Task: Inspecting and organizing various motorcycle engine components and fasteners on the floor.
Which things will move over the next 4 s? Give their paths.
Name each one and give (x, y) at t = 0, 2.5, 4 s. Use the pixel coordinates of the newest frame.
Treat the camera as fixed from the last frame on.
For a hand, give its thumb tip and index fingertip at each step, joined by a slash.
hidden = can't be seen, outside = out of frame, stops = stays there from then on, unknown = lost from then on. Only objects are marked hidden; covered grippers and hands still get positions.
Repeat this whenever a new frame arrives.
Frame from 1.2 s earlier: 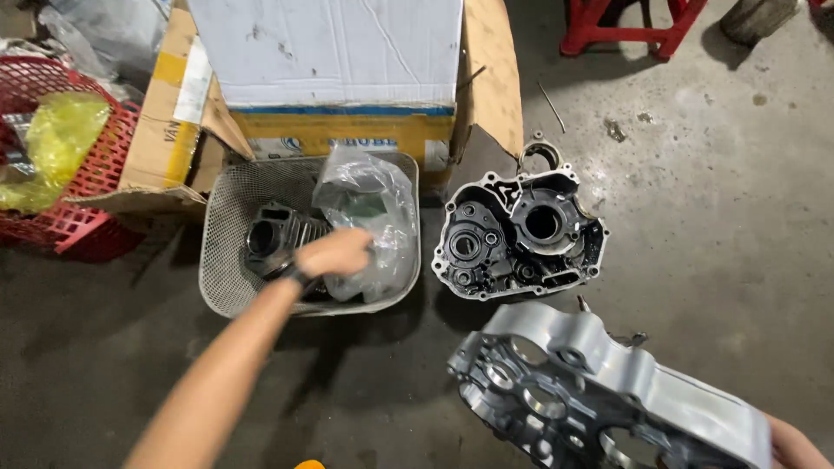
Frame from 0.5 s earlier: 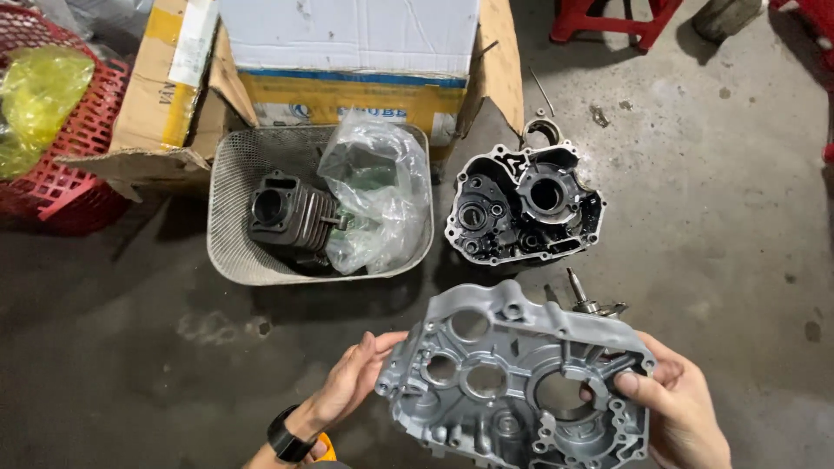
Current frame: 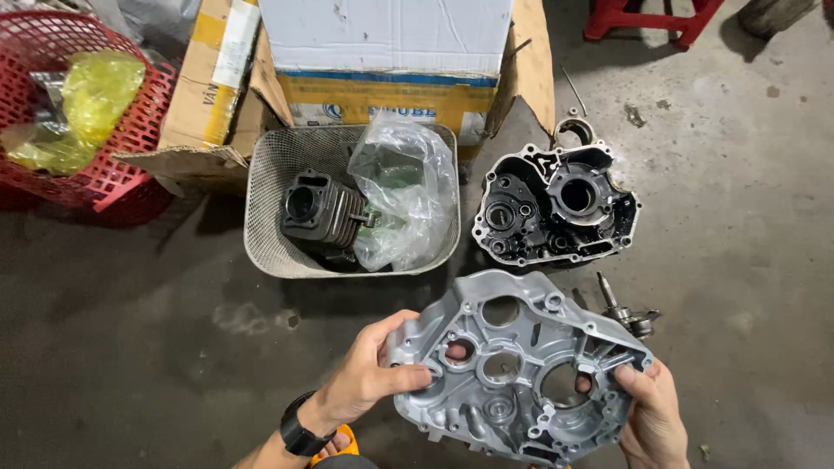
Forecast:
clean silver crankcase half: (516, 370) (521, 391) (491, 362)
left hand: (424, 376)/(439, 329) (338, 411)/(376, 332) (422, 362)/(421, 336)
right hand: (621, 369)/(599, 344) (630, 364)/(589, 360) (578, 357)/(539, 348)

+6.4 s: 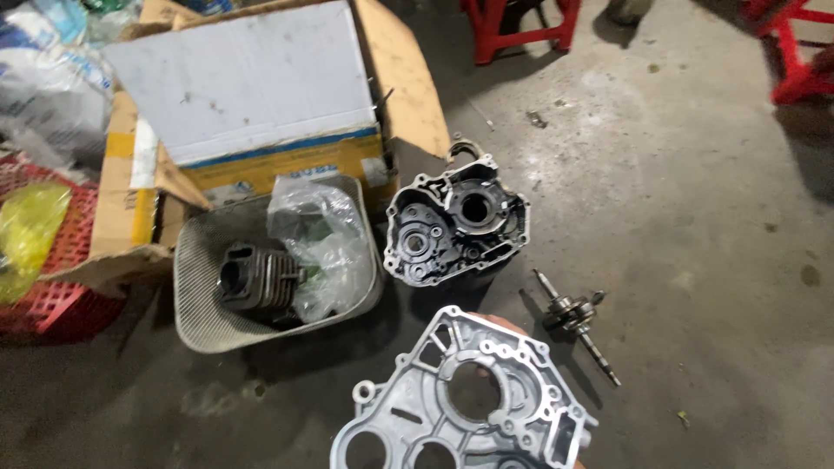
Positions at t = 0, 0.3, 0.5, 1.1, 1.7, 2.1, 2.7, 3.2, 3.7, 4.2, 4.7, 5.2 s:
clean silver crankcase half: (463, 410) (459, 409) (448, 424) (385, 424) (363, 401) (360, 386) (368, 378) stops
steel crankshaft: (572, 317) (572, 317) (572, 317) (572, 317) (572, 317) (572, 317) (572, 317) (572, 317) (572, 317) (572, 317) (557, 326) (544, 333)
right hand: (497, 433)/(498, 400) (490, 433)/(494, 404) (488, 412)/(496, 387) (461, 409)/(462, 416) (437, 391)/(437, 387) (433, 387)/(434, 383) (453, 390)/(453, 385) (465, 411)/(465, 408) (484, 410)/(482, 404) (630, 317)/(617, 301) (599, 317)/(598, 310) (554, 341)/(558, 337)

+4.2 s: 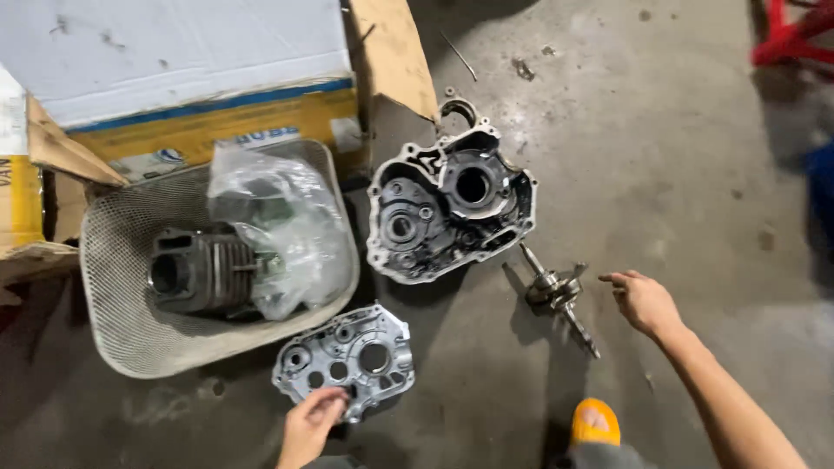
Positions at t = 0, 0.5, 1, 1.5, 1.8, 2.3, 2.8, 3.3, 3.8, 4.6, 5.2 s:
dark oily crankcase half: (450, 206) (450, 206) (450, 206) (450, 206) (450, 206) (450, 206) (441, 208) (447, 205) (444, 246) (461, 200) (460, 216)
steel crankshaft: (555, 290) (540, 301) (531, 313) (472, 360) (477, 360) (474, 353) stops
left hand: (339, 403)/(340, 392) (398, 450)/(399, 453) (503, 371)/(509, 379) (394, 388)/(398, 387) (368, 346)/(371, 344) (362, 303)/(348, 286) (348, 263)/(386, 260) (350, 269)/(390, 256) (376, 282)/(390, 247) (381, 281)/(353, 247) (395, 289)/(359, 263)
right hand: (614, 293)/(602, 276) (584, 293)/(582, 284) (543, 323)/(546, 317) (497, 372)/(500, 363) (504, 350)/(502, 346) (565, 192)/(558, 192) (448, 103)/(459, 125) (447, 77)/(453, 100) (491, 237)/(416, 181) (562, 115)/(530, 90) (562, 224)/(561, 204)

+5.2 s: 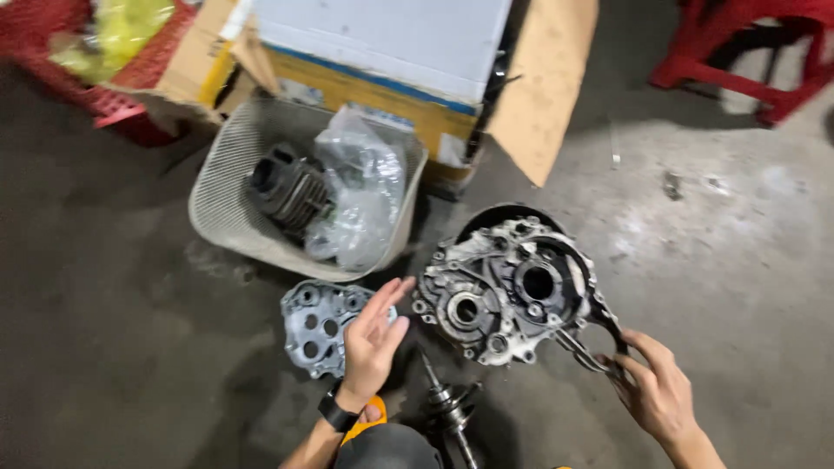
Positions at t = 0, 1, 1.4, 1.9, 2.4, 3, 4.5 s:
dark oily crankcase half: (508, 293) (500, 299) (499, 295) (503, 280) (499, 285) (496, 286) (481, 272)
left hand: (407, 318)/(393, 276) (394, 320)/(415, 316) (362, 290)/(411, 297) (374, 262)/(417, 257) (373, 263)/(416, 257) (389, 256)/(412, 249) (711, 365)/(767, 307)
right hand: (609, 367)/(619, 349) (604, 323)/(587, 332) (602, 333)/(589, 327) (602, 350)/(591, 341) (581, 368)/(570, 371) (544, 392)/(543, 393) outside

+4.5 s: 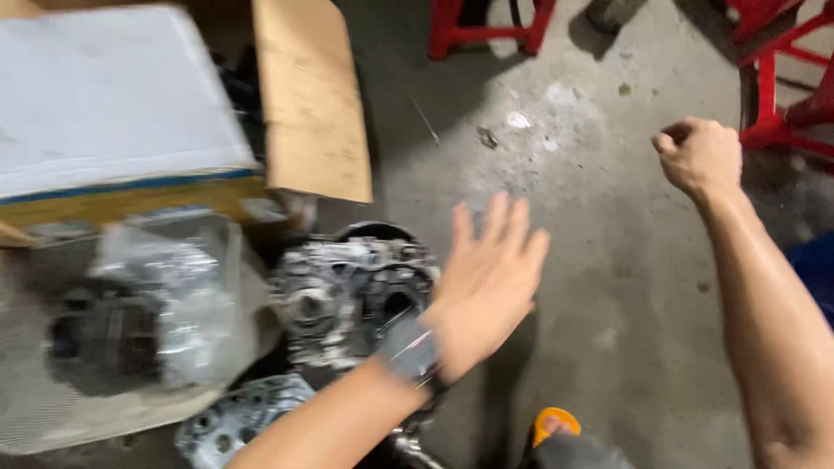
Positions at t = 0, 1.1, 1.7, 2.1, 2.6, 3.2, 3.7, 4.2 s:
grimy jug with handle: (612, 13) (612, 13) (635, 139) (612, 299) (602, 306) (576, 322) (565, 308) (559, 296)
metal T-handle wrench: hidden hidden (644, 114) (613, 266) (612, 270) (503, 290) (470, 268) (449, 249)
bunch of long steel bolts and bits: hidden hidden (641, 129) (608, 296) (599, 303) hidden hidden (476, 276)
left hand: (521, 292)/(530, 229) (534, 249)/(538, 228) (551, 274)/(537, 253) (572, 363)/(557, 355) (606, 358)/(590, 328) (549, 347)/(519, 307) (504, 336)/(479, 314) (491, 344)/(474, 318)
right hand: (653, 138)/(658, 135) (653, 35)/(643, 37) (635, 184)/(627, 194) (619, 339)/(611, 348) (620, 347)/(611, 353) (543, 311)/(552, 312) (500, 309)/(508, 310) (496, 331)/(496, 318)

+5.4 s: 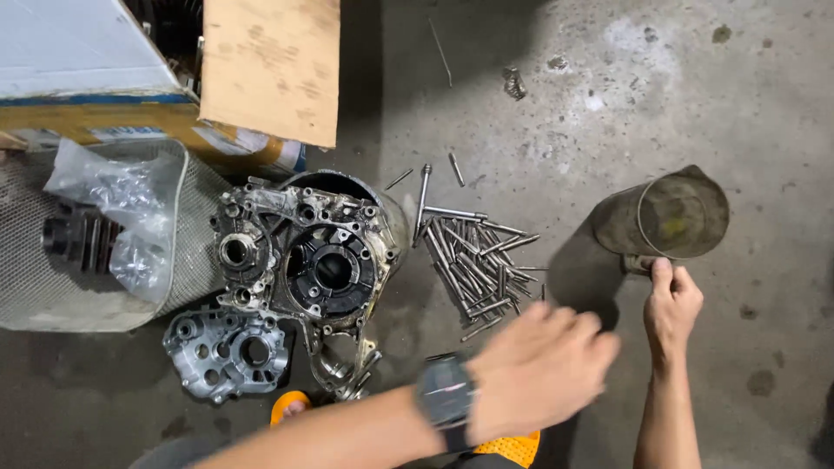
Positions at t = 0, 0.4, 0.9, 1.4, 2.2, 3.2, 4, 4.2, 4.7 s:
grimy jug with handle: (665, 218) (652, 200) stops
metal T-handle wrench: (435, 210) (435, 210) (435, 210) (423, 206) (610, 301) (620, 290) stops
left hand: (579, 384)/(578, 356) (377, 405)/(382, 343) (355, 406)/(360, 340) (343, 397)/(349, 332) (457, 304)/(466, 284) (449, 312)/(464, 288) (448, 309)/(463, 282) stops
right hand: (663, 264)/(660, 291) (601, 296)/(611, 294) (448, 268)/(446, 237) (438, 220)/(438, 201) (617, 298)/(617, 306) (522, 318)/(528, 310) (516, 302)/(528, 284) (516, 307)/(522, 288) (512, 275)/(522, 278)

